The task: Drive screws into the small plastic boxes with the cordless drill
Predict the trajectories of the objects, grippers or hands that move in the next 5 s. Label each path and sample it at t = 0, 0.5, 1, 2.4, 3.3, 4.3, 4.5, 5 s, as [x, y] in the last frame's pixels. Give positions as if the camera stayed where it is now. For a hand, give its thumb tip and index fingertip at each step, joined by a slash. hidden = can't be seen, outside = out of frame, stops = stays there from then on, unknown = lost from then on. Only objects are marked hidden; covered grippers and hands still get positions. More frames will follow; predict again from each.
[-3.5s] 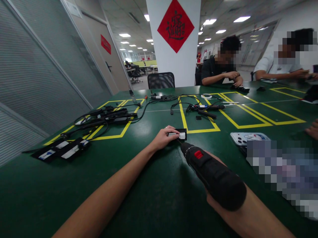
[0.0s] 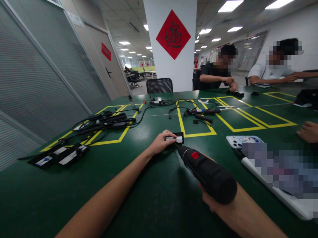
black and red cordless drill: [206, 171] [207, 169] [206, 170] [206, 153] [200, 177] [187, 183] stops
right hand: [203, 184]/[196, 153] [205, 185]/[197, 154] [206, 187]/[199, 155] [204, 172]/[205, 179] [214, 196]/[205, 159] [175, 143]/[177, 138] [175, 144]/[177, 138] [176, 146]/[177, 140]

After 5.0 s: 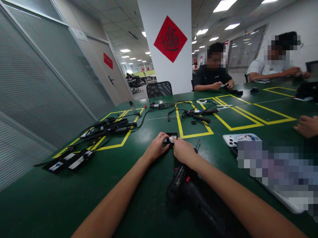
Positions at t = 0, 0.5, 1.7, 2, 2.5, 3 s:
right hand: [173, 147]/[174, 142] [175, 143]/[174, 138] [172, 142]/[173, 138] [175, 133]/[176, 132] [181, 130]/[179, 130] [174, 140]/[175, 138]

